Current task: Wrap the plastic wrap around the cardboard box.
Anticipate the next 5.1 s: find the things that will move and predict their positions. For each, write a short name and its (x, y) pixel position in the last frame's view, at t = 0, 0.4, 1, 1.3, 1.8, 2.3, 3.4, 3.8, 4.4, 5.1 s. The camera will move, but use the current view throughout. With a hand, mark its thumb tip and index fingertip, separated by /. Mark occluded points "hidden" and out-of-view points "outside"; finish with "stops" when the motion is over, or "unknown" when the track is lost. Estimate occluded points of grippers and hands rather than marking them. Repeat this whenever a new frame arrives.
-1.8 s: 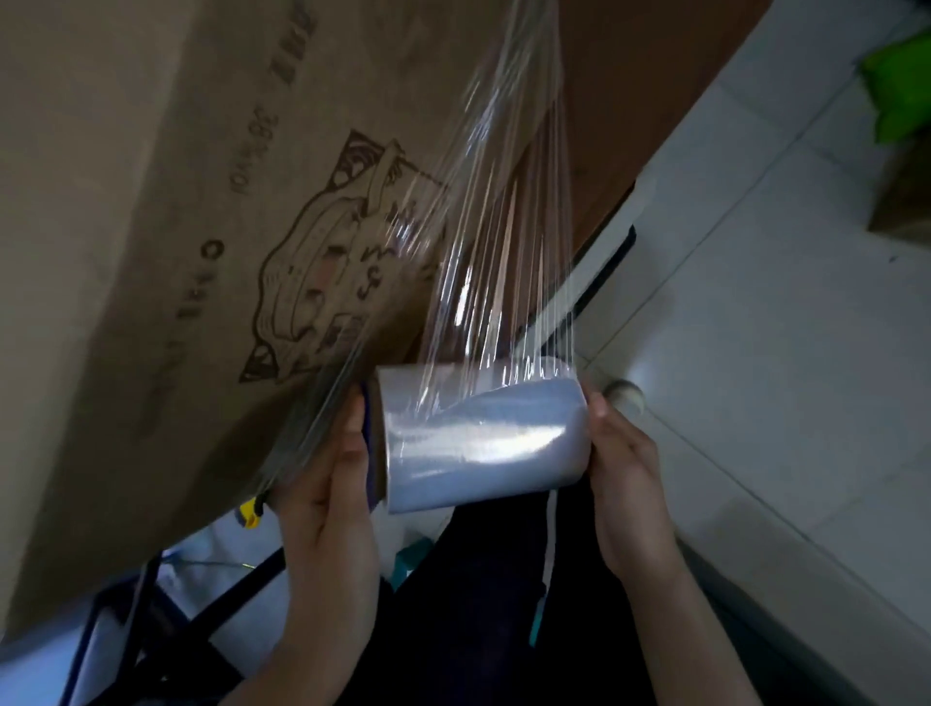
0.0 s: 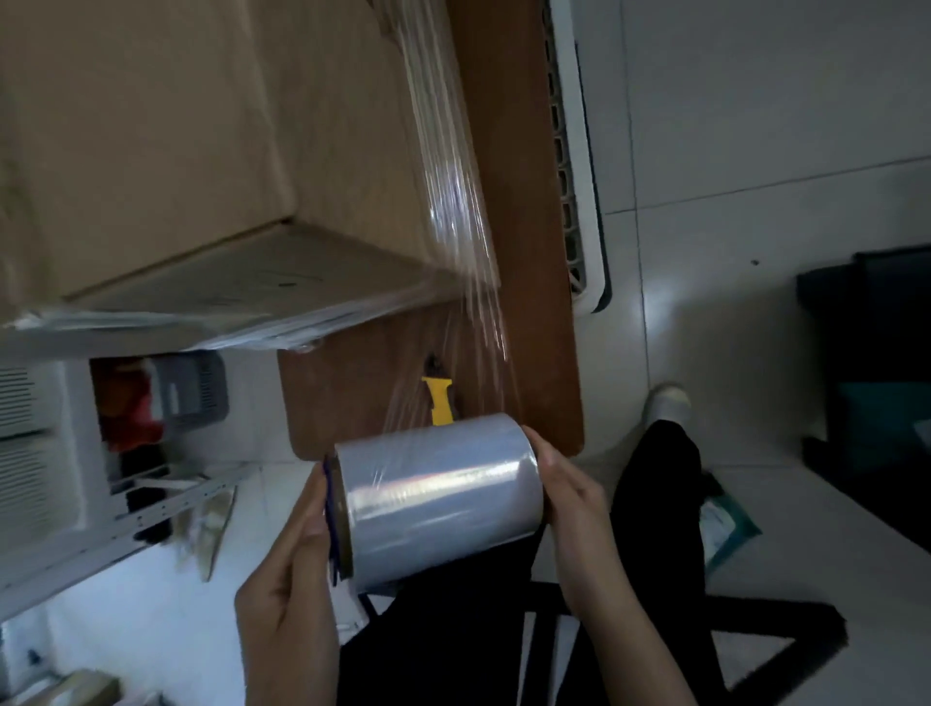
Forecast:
roll of clear plastic wrap with blue end cap: hidden (369, 505) (278, 467) (233, 483) (141, 445) (124, 398) (131, 262) (93, 225) (10, 130) outside

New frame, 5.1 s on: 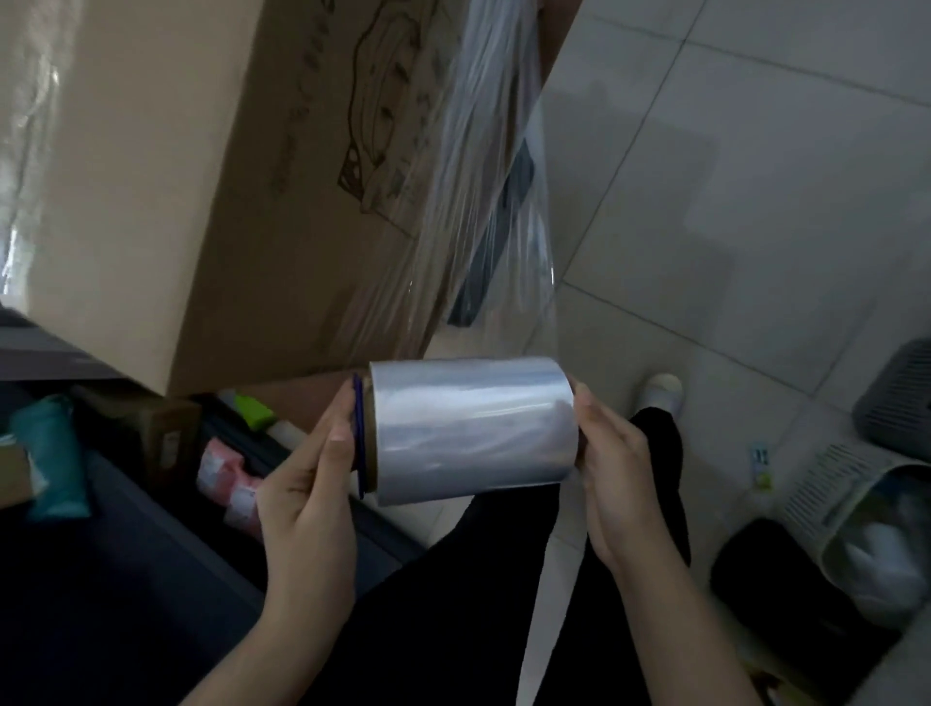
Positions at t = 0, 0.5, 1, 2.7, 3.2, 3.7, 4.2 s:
roll of clear plastic wrap with blue end cap: (468, 428) (358, 554) (247, 537) (98, 370) (64, 312) (33, 240) (14, 161)
left hand: (354, 422)/(366, 392) (236, 554)/(254, 511) (134, 528)/(162, 489) (19, 296)/(33, 303) (16, 234)/(57, 232) outside/(32, 156) outside/(35, 100)
right hand: (574, 392)/(548, 376) (456, 523)/(438, 497) (341, 520)/(343, 489) (179, 417)/(198, 392) (103, 381)/(148, 364) (57, 315)/(105, 306) (41, 233)/(83, 237)

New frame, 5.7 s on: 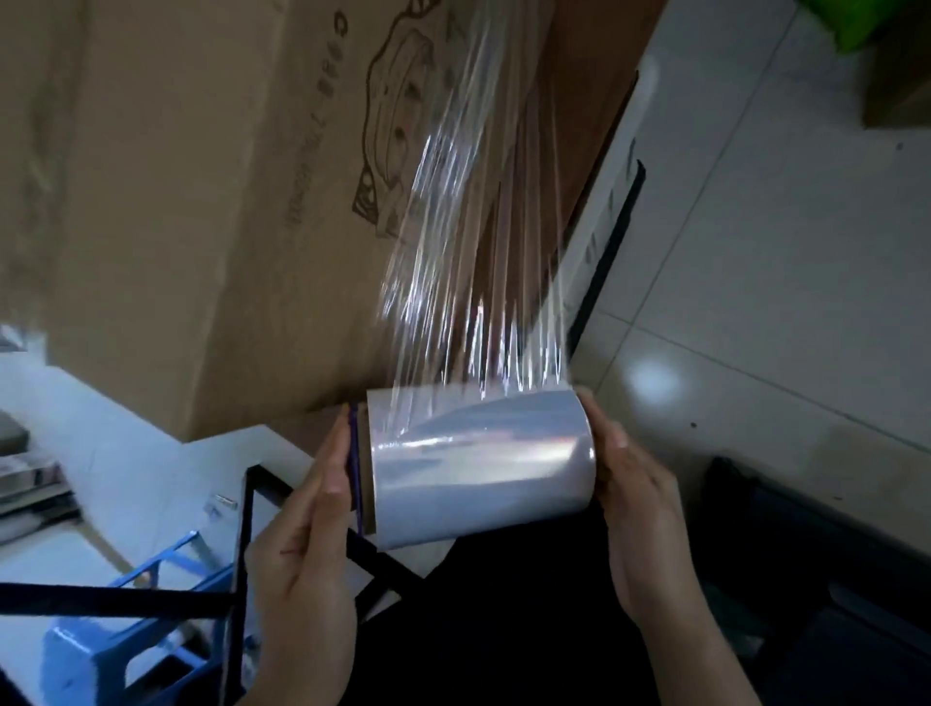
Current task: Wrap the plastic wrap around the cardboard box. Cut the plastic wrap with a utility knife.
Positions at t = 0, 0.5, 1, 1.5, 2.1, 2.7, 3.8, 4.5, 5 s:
roll of clear plastic wrap with blue end cap: (476, 463) (341, 554) (240, 517) (190, 472) (118, 417) (178, 367) (146, 376) (145, 377) (156, 372)
yellow and black utility knife: hidden (347, 439) (347, 439) (347, 439) (347, 439) (347, 439) (235, 516) (144, 427) (234, 455)
right hand: (605, 425)/(566, 398) (452, 546)/(438, 509) (337, 522)/(339, 489) (282, 505)/(289, 472) (203, 469)/(217, 439) (261, 414)/(264, 383) (230, 501)/(268, 504) (179, 429)/(211, 416) (259, 459)/(282, 453)

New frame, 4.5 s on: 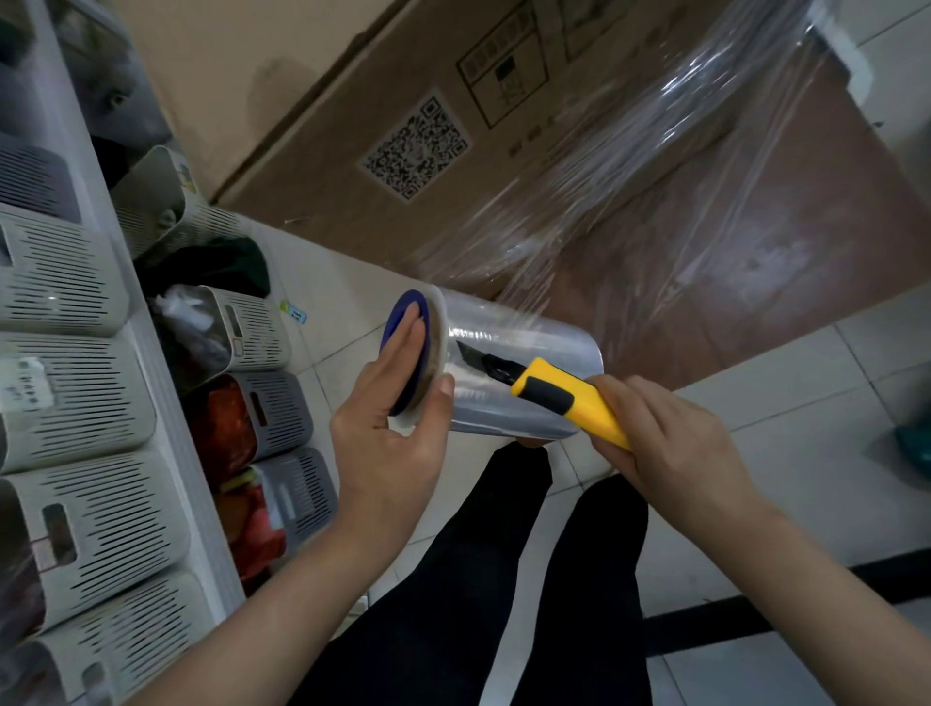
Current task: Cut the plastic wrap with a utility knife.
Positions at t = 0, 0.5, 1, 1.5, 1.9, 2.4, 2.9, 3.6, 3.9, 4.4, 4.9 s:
roll of clear plastic wrap with blue end cap: (498, 364) (494, 364) (496, 361) (496, 361) (493, 362) (496, 367) (489, 364) (493, 362) (491, 361) (491, 362) (461, 373)
yellow and black utility knife: (575, 403) (669, 402) (804, 392) (721, 283) (745, 298) (745, 298) (745, 298) (792, 330) (559, 405) (567, 397) (731, 383)
left hand: (446, 376)/(411, 310) (435, 370)/(399, 311) (440, 375)/(402, 316) (443, 378)/(409, 316) (439, 376)/(400, 317) (441, 381)/(397, 320) (430, 376)/(392, 319) (437, 377)/(396, 319) (432, 375)/(396, 316) (431, 375)/(393, 316) (386, 386)/(358, 343)
right hand: (589, 410)/(594, 377) (675, 419)/(687, 385) (796, 421)/(824, 394) (713, 320)/(755, 268) (569, 344)/(568, 331) (582, 321)/(583, 327) (617, 361)/(631, 304) (733, 337)/(797, 298) (571, 408)/(565, 361) (595, 406)/(574, 357) (730, 420)/(738, 358)

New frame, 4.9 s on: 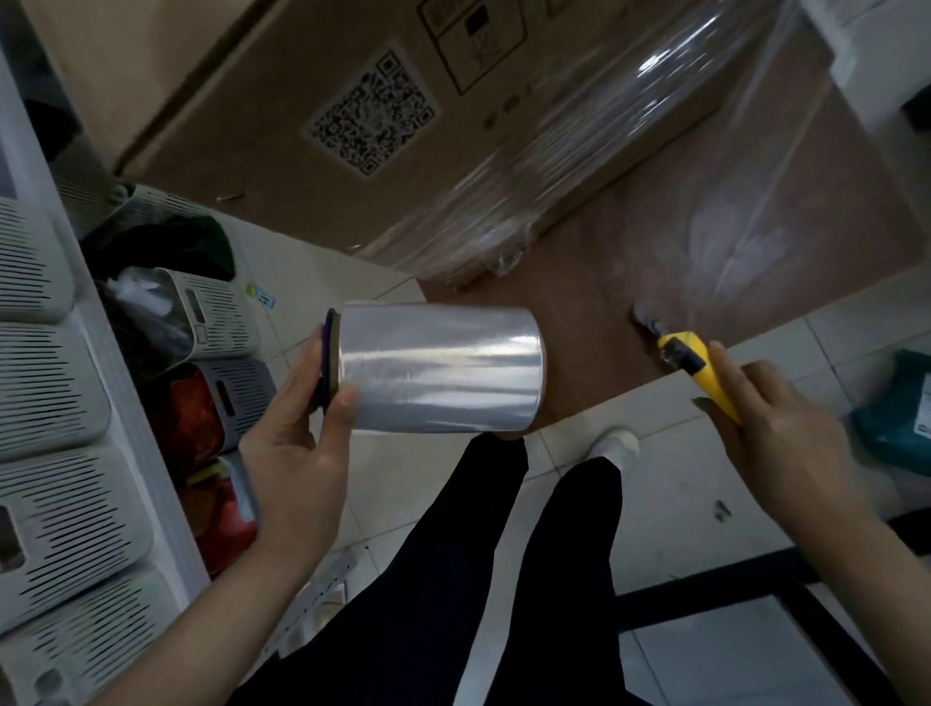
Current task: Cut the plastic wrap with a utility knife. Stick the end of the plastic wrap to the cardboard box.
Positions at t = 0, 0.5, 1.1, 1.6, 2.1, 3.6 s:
roll of clear plastic wrap with blue end cap: (435, 367) (496, 358) (531, 324) (533, 336) (548, 358) (548, 358)
yellow and black utility knife: (708, 376) (667, 359) (719, 295) (731, 286) stops
left hand: (353, 383)/(323, 336) (503, 403)/(528, 361) (529, 393)/(597, 360) (550, 422)/(601, 373) (713, 188)/(685, 83) (676, 212)/(713, 235)
right hand: (706, 411)/(716, 349) (665, 394)/(693, 332) (712, 319)/(751, 270) (829, 214)/(779, 203) (751, 241)/(743, 233) (772, 164)/(733, 166)

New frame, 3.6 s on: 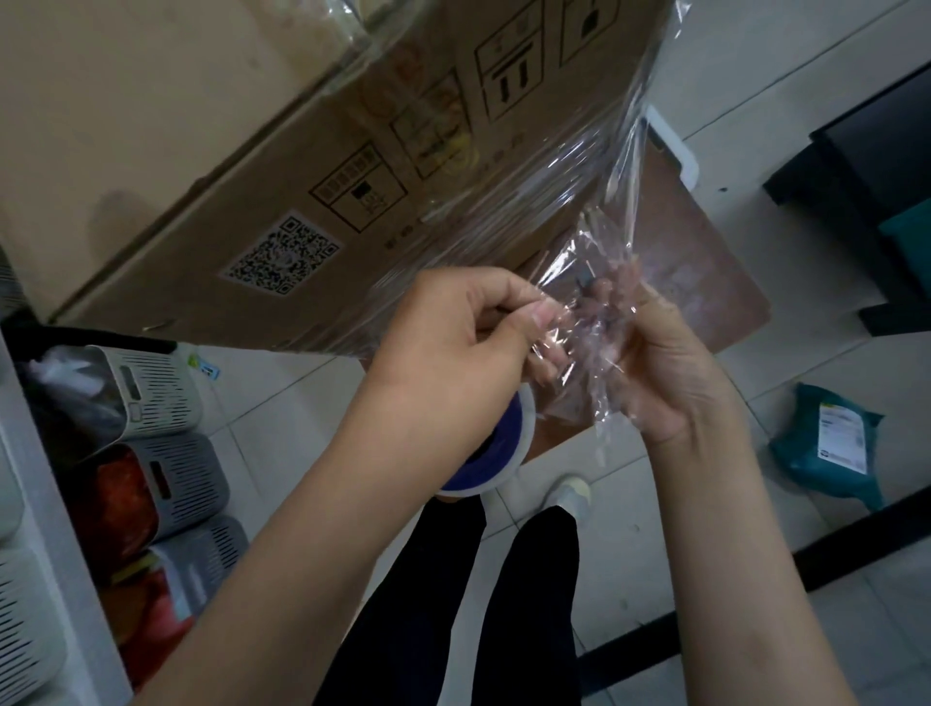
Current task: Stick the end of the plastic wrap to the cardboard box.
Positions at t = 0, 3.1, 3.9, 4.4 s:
left hand: (541, 311)/(566, 331) (226, 280)/(92, 179) (232, 282)/(117, 191) (231, 279)/(120, 182)
right hand: (616, 267)/(590, 267) (337, 339)/(311, 338) (347, 343)/(310, 343) (378, 318)/(395, 322)

